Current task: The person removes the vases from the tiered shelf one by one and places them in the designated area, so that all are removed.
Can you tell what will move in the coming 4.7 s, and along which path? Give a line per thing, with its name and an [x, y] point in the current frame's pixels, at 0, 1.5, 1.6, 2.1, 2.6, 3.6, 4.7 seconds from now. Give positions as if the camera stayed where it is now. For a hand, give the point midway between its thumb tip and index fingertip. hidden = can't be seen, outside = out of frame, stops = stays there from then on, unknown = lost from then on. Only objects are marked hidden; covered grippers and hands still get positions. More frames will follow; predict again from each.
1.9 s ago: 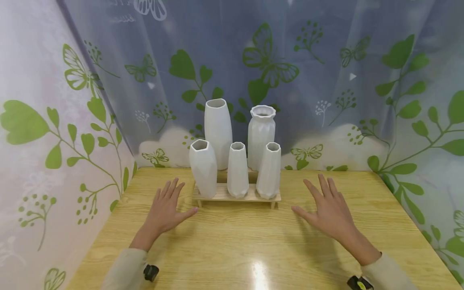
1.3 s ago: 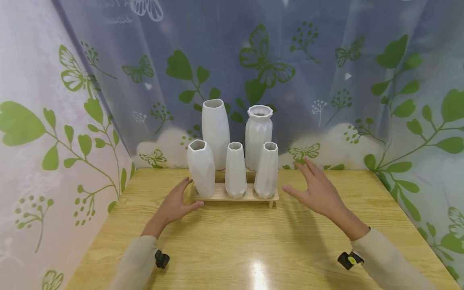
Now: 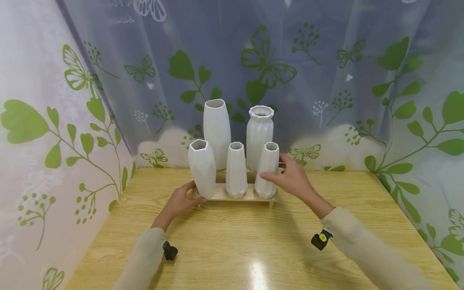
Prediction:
slim white ribbed vase: [268, 171] [273, 169] [274, 168] [286, 165] [301, 161] [337, 160] [366, 167]
right hand: [265, 163] [270, 162] [272, 162] [283, 158] [298, 155] [333, 154] [359, 160]

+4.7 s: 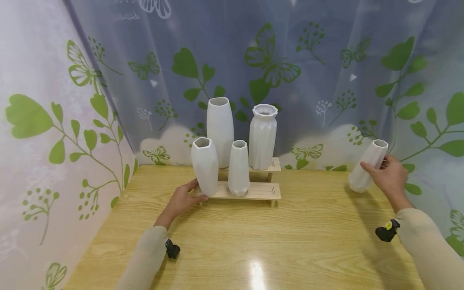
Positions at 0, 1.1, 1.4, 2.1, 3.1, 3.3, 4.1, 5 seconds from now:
right hand: [362, 160] [366, 164] [367, 164] [373, 163] [357, 160] [349, 159] [306, 162] [259, 161]

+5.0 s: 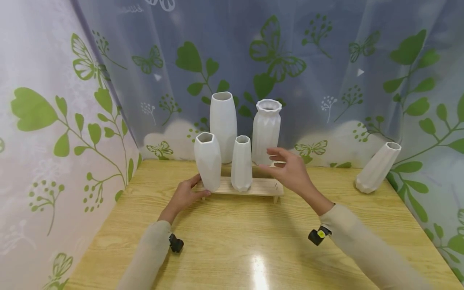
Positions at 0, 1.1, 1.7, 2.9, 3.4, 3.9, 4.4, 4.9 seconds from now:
slim white ribbed vase: [241, 164] [241, 164] [241, 164] [254, 164] [272, 164] [293, 161] [313, 158] [331, 155]
right hand: [262, 157] [240, 156] [241, 156] [252, 156] [270, 155] [291, 152] [311, 151] [327, 148]

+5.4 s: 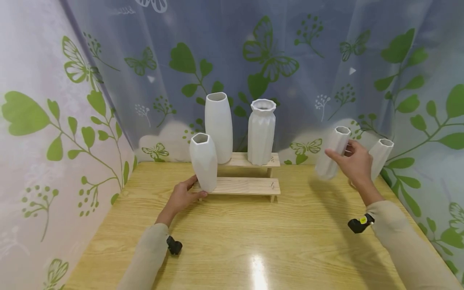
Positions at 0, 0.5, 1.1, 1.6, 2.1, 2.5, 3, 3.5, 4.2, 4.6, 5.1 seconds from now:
slim white ribbed vase: [333, 154] [336, 158] [339, 162] stops
right hand: [329, 146] [333, 150] [337, 153] [337, 153] [337, 154] [338, 154] [344, 156] [333, 156] [309, 152] [292, 151] [267, 154]

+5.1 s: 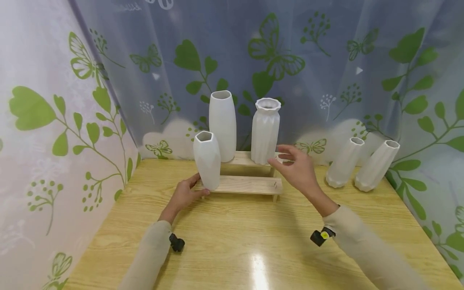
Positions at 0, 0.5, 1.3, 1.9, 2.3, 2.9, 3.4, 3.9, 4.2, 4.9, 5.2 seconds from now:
white faceted vase with pentagonal mouth: [207, 160] [207, 160] [207, 160] [207, 160] [207, 160] [207, 160] [207, 160] [207, 161] [211, 160] [228, 157] [236, 159]
right hand: [270, 153] [246, 153] [222, 156] [212, 158] [210, 156] [209, 156] [210, 156] [209, 158] [214, 157] [230, 155] [237, 157]

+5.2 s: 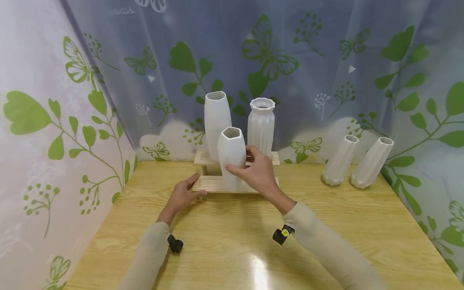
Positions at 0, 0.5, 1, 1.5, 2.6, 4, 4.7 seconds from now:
white faceted vase with pentagonal mouth: [232, 159] [247, 159] [264, 159] [283, 157] [306, 155] stops
right hand: [233, 157] [248, 158] [263, 157] [282, 155] [304, 152] stops

